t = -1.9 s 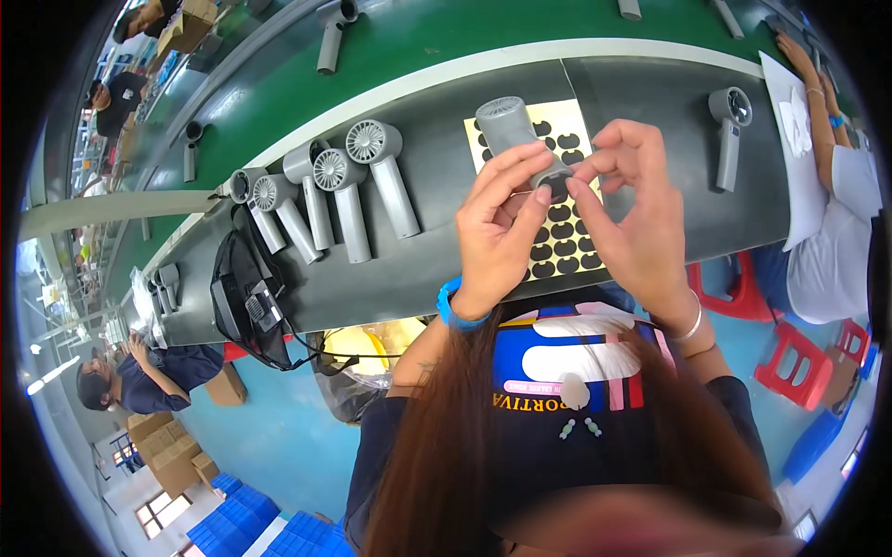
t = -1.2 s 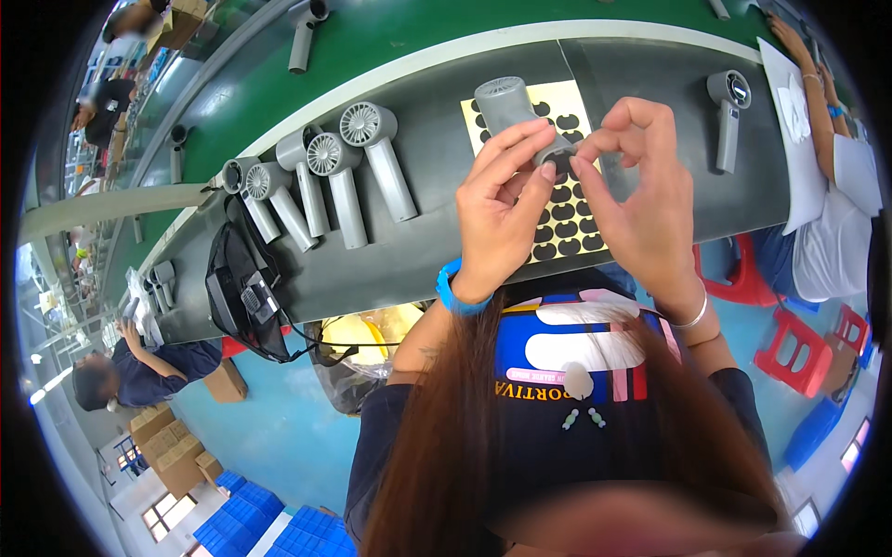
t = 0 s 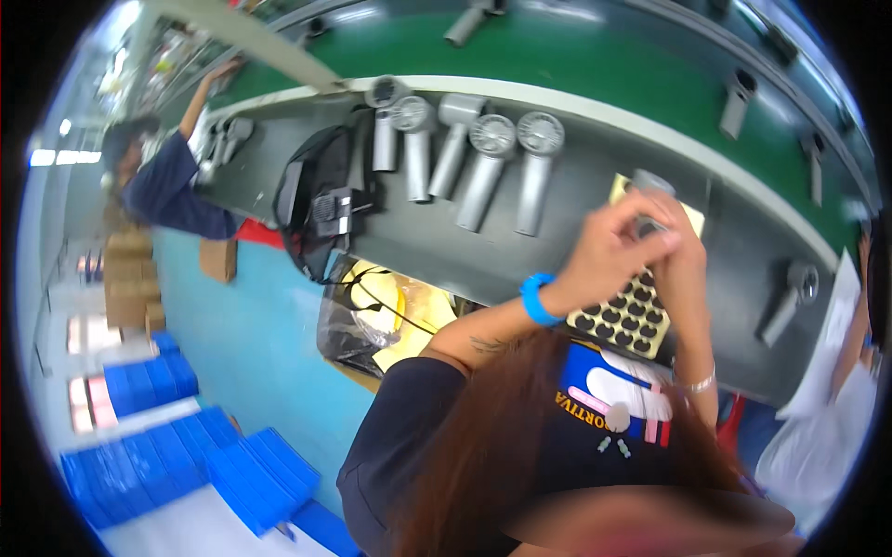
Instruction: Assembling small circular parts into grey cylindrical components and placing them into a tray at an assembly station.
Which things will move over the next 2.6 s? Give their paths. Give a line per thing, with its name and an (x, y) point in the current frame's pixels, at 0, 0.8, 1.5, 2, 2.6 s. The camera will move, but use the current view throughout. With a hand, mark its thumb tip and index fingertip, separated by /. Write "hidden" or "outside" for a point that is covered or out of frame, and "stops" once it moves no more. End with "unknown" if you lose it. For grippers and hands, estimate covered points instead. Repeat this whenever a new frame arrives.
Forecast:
grey handheld fan: (648, 202) (656, 197) (611, 108) (590, 21) (504, 22)
left hand: (666, 241)/(665, 227) (667, 195)/(684, 215) (600, 143)/(632, 128) (608, 205)/(632, 194) (606, 245)/(629, 237)
right hand: (651, 232)/(648, 202) (667, 235)/(658, 194) (631, 143)/(601, 115) (621, 53)/(588, 29) (728, 105)/outside

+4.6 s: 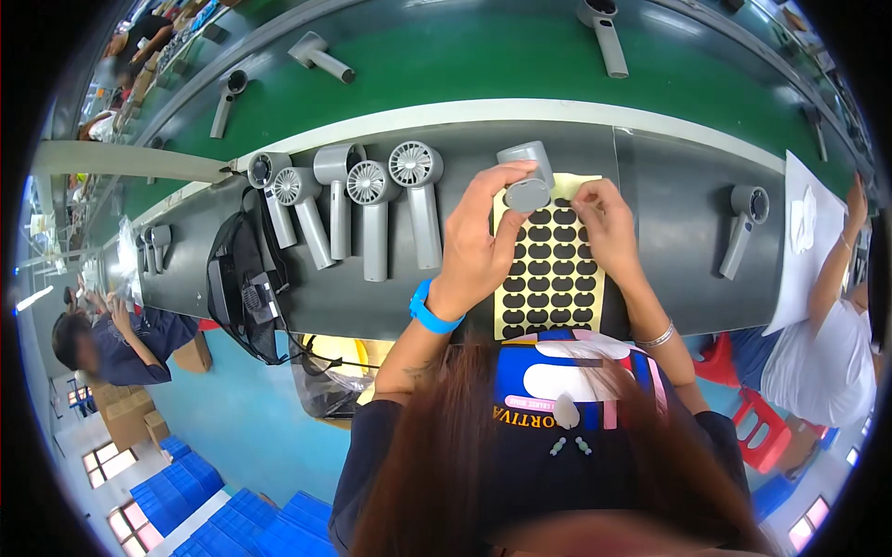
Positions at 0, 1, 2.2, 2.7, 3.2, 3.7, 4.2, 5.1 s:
grey handheld fan: (525, 170) (573, 163) (576, 160) (584, 168) (584, 182) (529, 183) (564, 16) (568, 46)
grey handheld fan: (606, 35) (606, 35) (606, 35) (606, 35) (606, 35) (606, 35) (606, 35) (526, 168)
black oval sticker: hidden (582, 230) (583, 231) (589, 237) (592, 243) (532, 227) hidden hidden
left hand: (529, 208)/(522, 171) (562, 242)/(574, 198) (566, 244)/(577, 206) (570, 246)/(581, 210) (574, 254)/(586, 219) (547, 230)/(551, 202) (457, 36)/(421, 35) (534, 188)/(522, 145)
right hand: (579, 205)/(582, 200) (603, 231)/(631, 197) (602, 233)/(628, 200) (613, 239)/(639, 195) (613, 246)/(641, 199) (550, 216)/(527, 178) (592, 63)/(563, 41) (597, 216)/(601, 206)

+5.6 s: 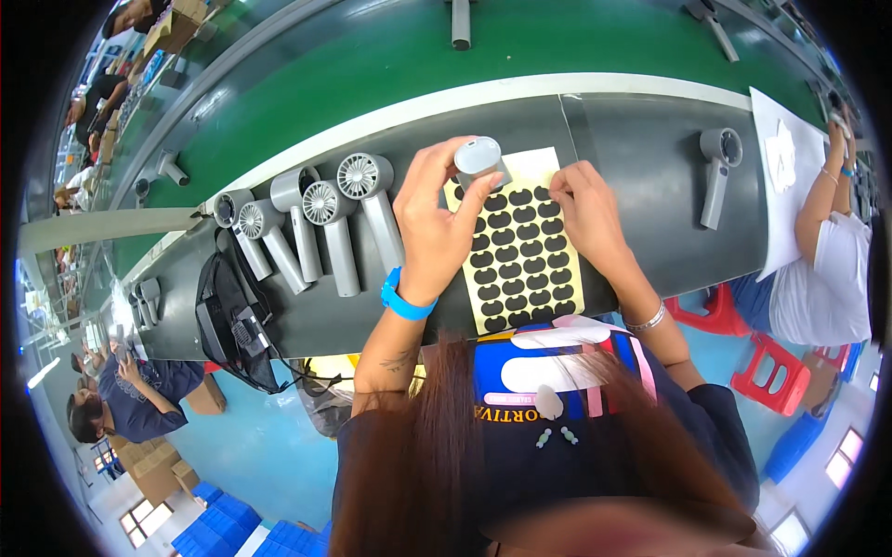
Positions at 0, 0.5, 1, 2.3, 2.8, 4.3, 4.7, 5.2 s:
grey handheld fan: (479, 164) (496, 176) (494, 178) (494, 178) (501, 175) (485, 25) stops
black oval sticker: (546, 192) (575, 207) (540, 224) (540, 225) (551, 225) hidden hidden hidden
left hand: (496, 177)/(471, 144) (516, 213)/(507, 163) (535, 246)/(536, 193) (531, 242)/(539, 199) (538, 242)/(548, 202) (517, 247)/(487, 195) (548, 241)/(501, 178) (543, 235)/(491, 171)
right hand: (560, 192)/(561, 187) (594, 196)/(607, 167) (564, 217)/(584, 174) (562, 222)/(583, 178) (573, 217)/(589, 172) (536, 136)/(537, 128) (538, 171)/(545, 163) (535, 160)/(536, 159)

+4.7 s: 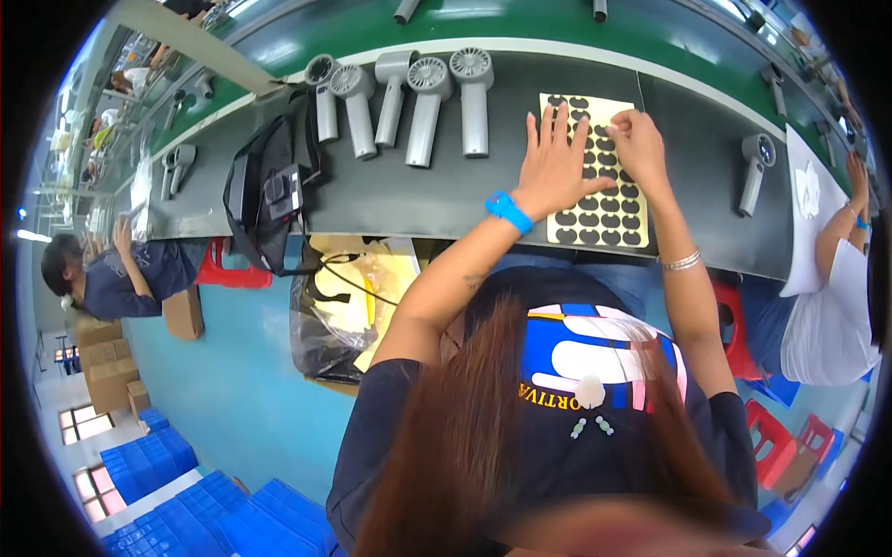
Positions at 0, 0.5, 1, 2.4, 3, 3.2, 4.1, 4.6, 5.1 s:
grey handheld fan: (775, 88) (775, 88) (775, 88) (648, 27) (611, 24) (614, 22) (618, 29) stops
black oval sticker: hidden (599, 123) (674, 150) (654, 12) (651, 90) (646, 97) (635, 103) stops
left hand: (611, 185)/(582, 118) (607, 179)/(574, 111) (593, 188)/(572, 121) (624, 100)/(611, 40) (589, 86)/(605, 76) (598, 91)/(609, 74) (624, 112)/(630, 80) stops
right hand: (610, 129)/(616, 126) (609, 120)/(609, 120) (686, 161)/(690, 155) (649, 76)/(675, 17) (664, 93)/(663, 83) (658, 102)/(659, 77) (651, 107)/(670, 78) stops

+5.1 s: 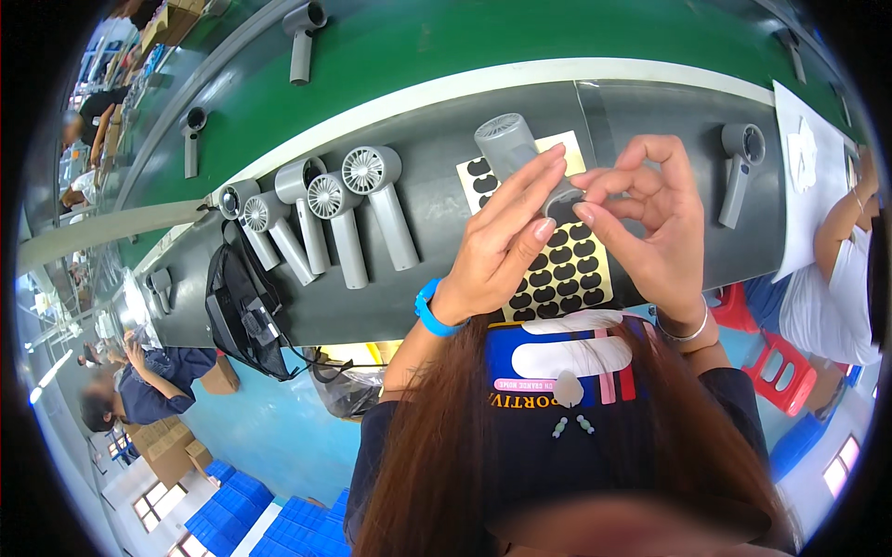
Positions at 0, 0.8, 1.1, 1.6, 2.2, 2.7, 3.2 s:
grey handheld fan: (519, 157) (527, 160) (527, 164) (522, 163) (493, 74) outside outside
black oval sticker: (564, 212) (578, 213) (579, 216) (540, 209) hidden hidden hidden
left hand: (551, 223)/(563, 166) (560, 225)/(575, 178) (568, 228)/(580, 181) (533, 221)/(547, 177) (440, 168)/(483, 137) (495, 211)/(493, 183) (529, 220)/(500, 168)
right hand: (585, 207)/(617, 161) (603, 212)/(629, 166) (603, 214)/(629, 165) (611, 187)/(610, 109) (542, 93)/(489, 81) outside (545, 162)/(545, 149)

